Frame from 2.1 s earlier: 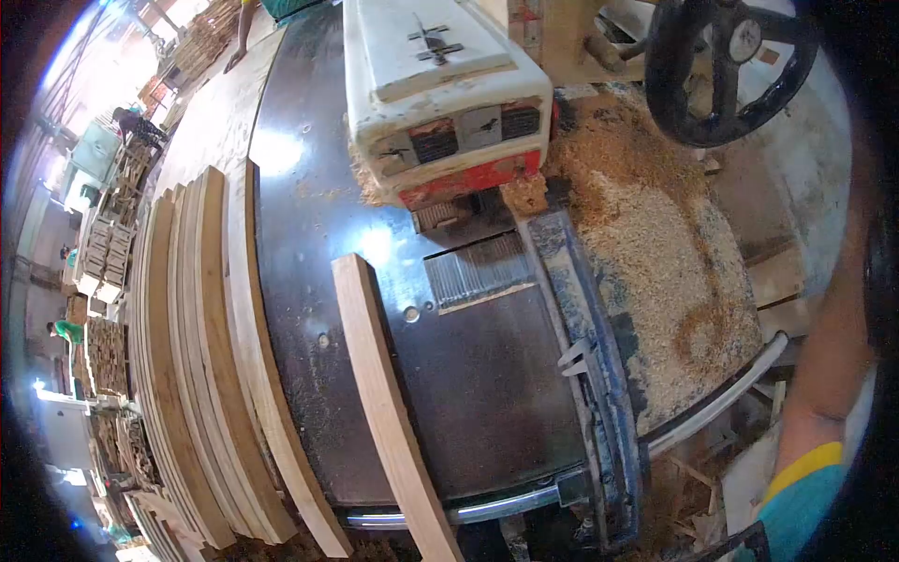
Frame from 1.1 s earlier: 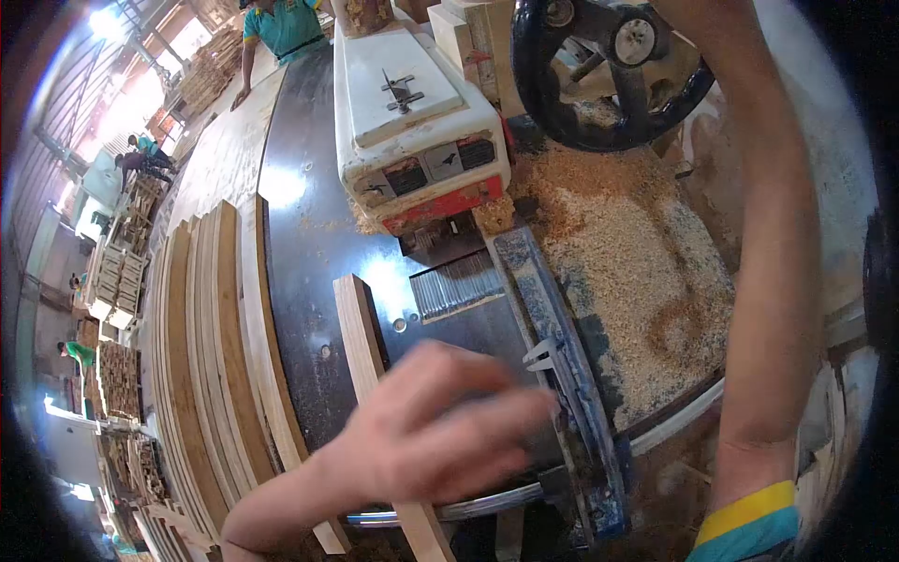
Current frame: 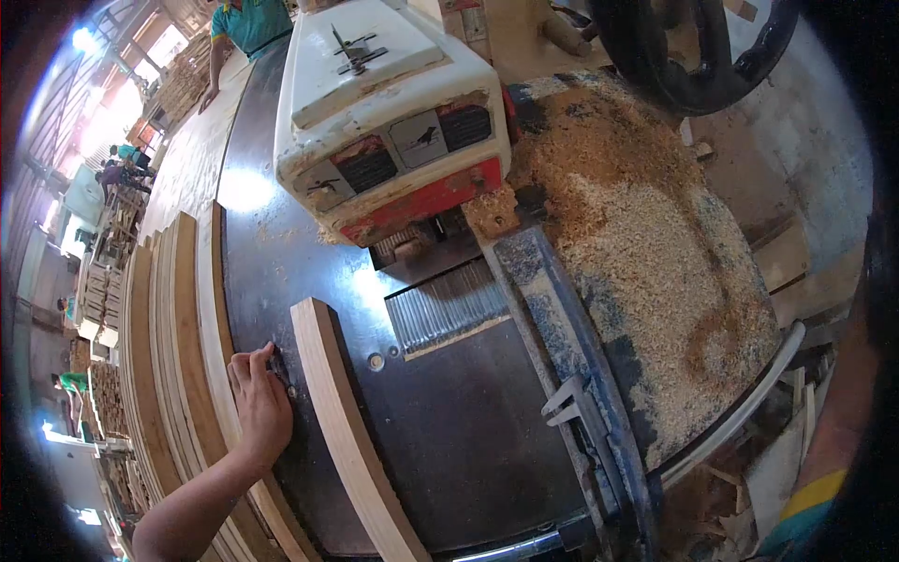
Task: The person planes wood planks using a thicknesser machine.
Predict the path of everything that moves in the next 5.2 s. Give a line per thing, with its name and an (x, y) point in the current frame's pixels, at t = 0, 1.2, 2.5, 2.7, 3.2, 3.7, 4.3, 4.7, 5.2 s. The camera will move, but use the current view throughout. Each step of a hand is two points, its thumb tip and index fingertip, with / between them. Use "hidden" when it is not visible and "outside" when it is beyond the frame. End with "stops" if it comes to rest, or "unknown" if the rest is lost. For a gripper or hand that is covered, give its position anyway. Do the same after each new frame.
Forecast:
black handwheel: (695, 21) (687, 53) outside outside outside outside stops

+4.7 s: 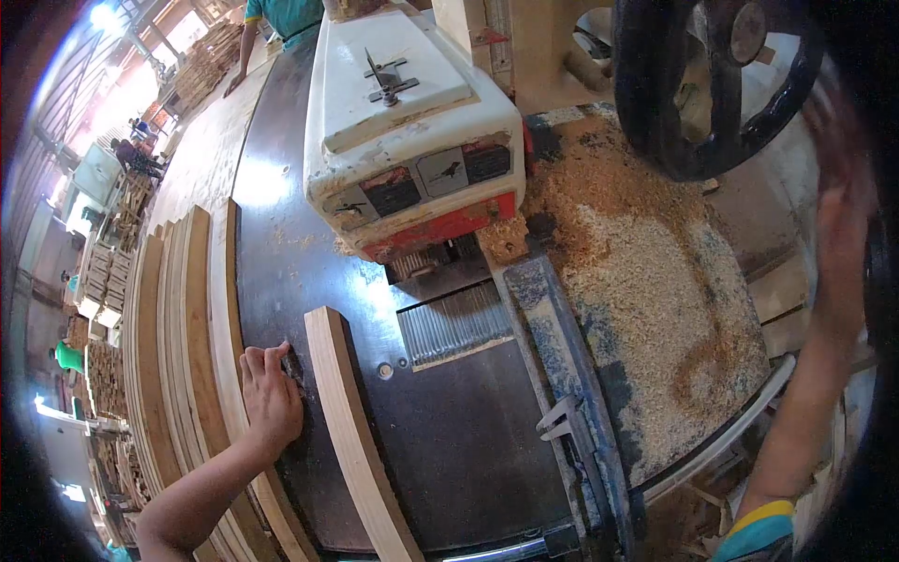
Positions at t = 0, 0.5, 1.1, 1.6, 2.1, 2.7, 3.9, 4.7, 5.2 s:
black handwheel: (719, 59) (721, 59) (740, 36) stops
short pale wood plank: (351, 436) (351, 436) (351, 436) (384, 510) (475, 500) (540, 478) (535, 459) stops
left hand: (279, 381)/(282, 348) (278, 382)/(281, 349) (283, 379)/(278, 350) (370, 553)/(331, 527) outside/(464, 545) (559, 544)/(525, 514) outside/(535, 561) outside/(528, 540) outside/(531, 540)

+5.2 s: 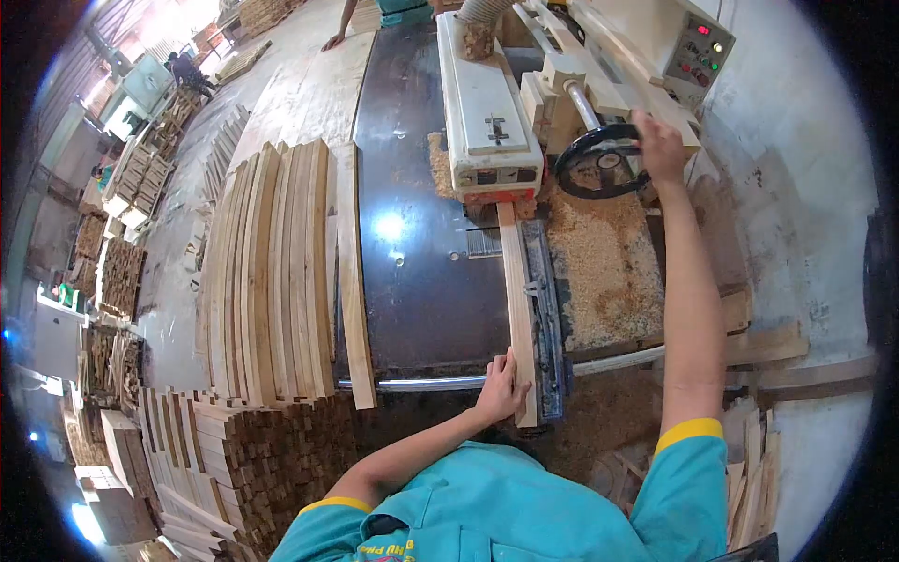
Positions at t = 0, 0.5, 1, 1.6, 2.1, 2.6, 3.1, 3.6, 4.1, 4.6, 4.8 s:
short pale wood plank: (518, 312) (516, 302) (514, 290) stops
left hand: (528, 383)/(511, 346) (525, 360)/(506, 323) (523, 337)/(504, 300) (528, 355)/(502, 308) (518, 382)/(508, 321) stops
right hand: (630, 114)/(631, 125) (662, 151)/(648, 151) (624, 104)/(628, 119) (624, 104)/(628, 119) (621, 105)/(630, 124) (651, 174)/(641, 166) (648, 159)/(630, 171) (593, 101)/(604, 116) (648, 168)/(638, 167) (592, 108)/(609, 130) (657, 125)/(637, 127)

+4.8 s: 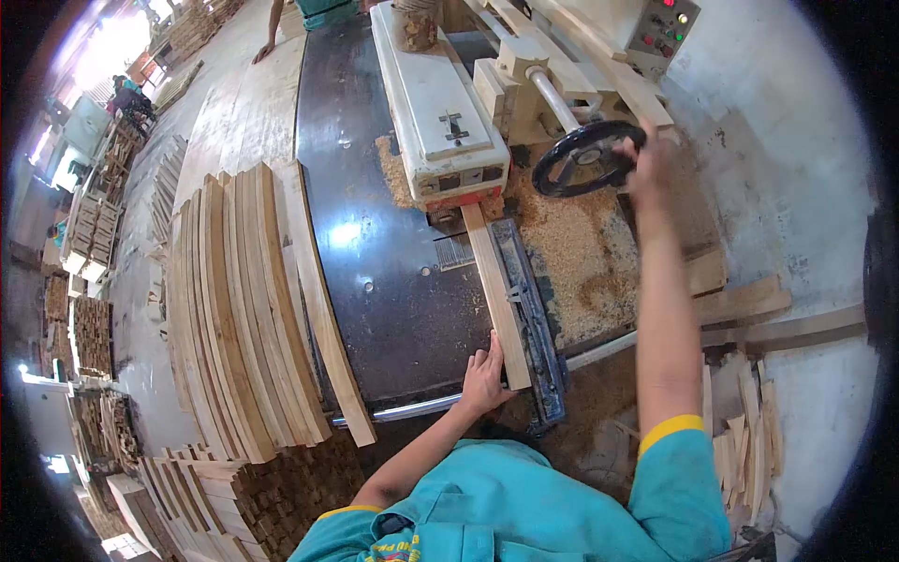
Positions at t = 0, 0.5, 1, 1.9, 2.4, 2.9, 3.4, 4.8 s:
short pale wood plank: (497, 295) (497, 296) (494, 290) (480, 237) hidden hidden hidden hidden
left hand: (513, 390)/(491, 332) (515, 391)/(492, 333) (514, 382)/(487, 324) (489, 275)/(469, 234) (459, 302)/(447, 278) (355, 390)/(332, 375) (272, 428)/(255, 422) outside
right hand: (642, 116)/(620, 118) (647, 121)/(634, 126) (623, 158)/(604, 163) (573, 250)/(564, 250) (522, 354)/(556, 329) (522, 355)/(553, 330) (522, 345)/(548, 322) (527, 337)/(554, 316)

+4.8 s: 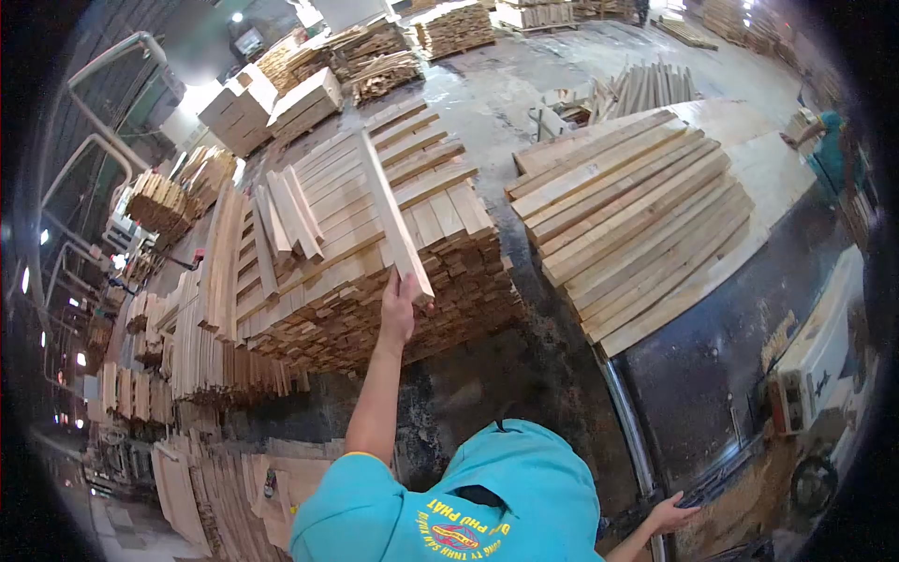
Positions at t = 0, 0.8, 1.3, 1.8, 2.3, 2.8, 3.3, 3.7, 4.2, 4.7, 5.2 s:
short pale wood plank: (395, 214) (718, 406) (717, 409) (718, 406) (712, 391) (718, 389) (716, 425) (716, 435) (711, 454) (712, 488) (718, 505)
left hand: (407, 273)/(411, 262) (618, 408)/(640, 430) (618, 405)/(645, 423) (596, 417)/(614, 441) (600, 448)/(599, 433) (607, 452)/(621, 418) (617, 456)/(622, 436) (626, 446)/(625, 446) (614, 479)/(638, 453) (612, 522)/(648, 493) (616, 535)/(647, 505)

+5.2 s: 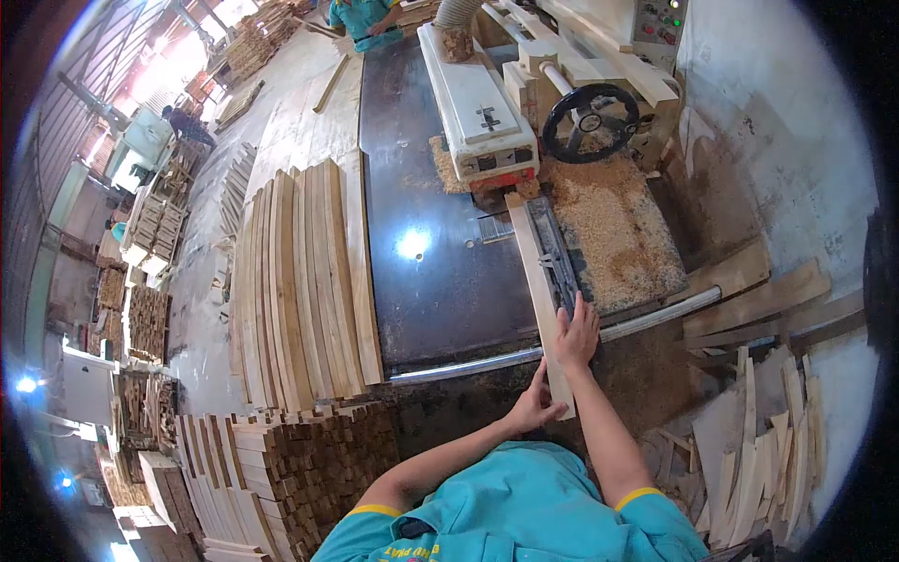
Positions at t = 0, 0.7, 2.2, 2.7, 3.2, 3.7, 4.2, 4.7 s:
short pale wood plank: (541, 302) (538, 290) (516, 210) hidden hidden hidden hidden hidden
short pale wood plank: hidden hidden hidden hidden outside outside outside (225, 542)
left hand: (564, 404)/(546, 361) (565, 406)/(544, 353) (531, 268)/(500, 221) (412, 398)/(399, 384) (295, 502)/(292, 499) (253, 561)/outside outside outside

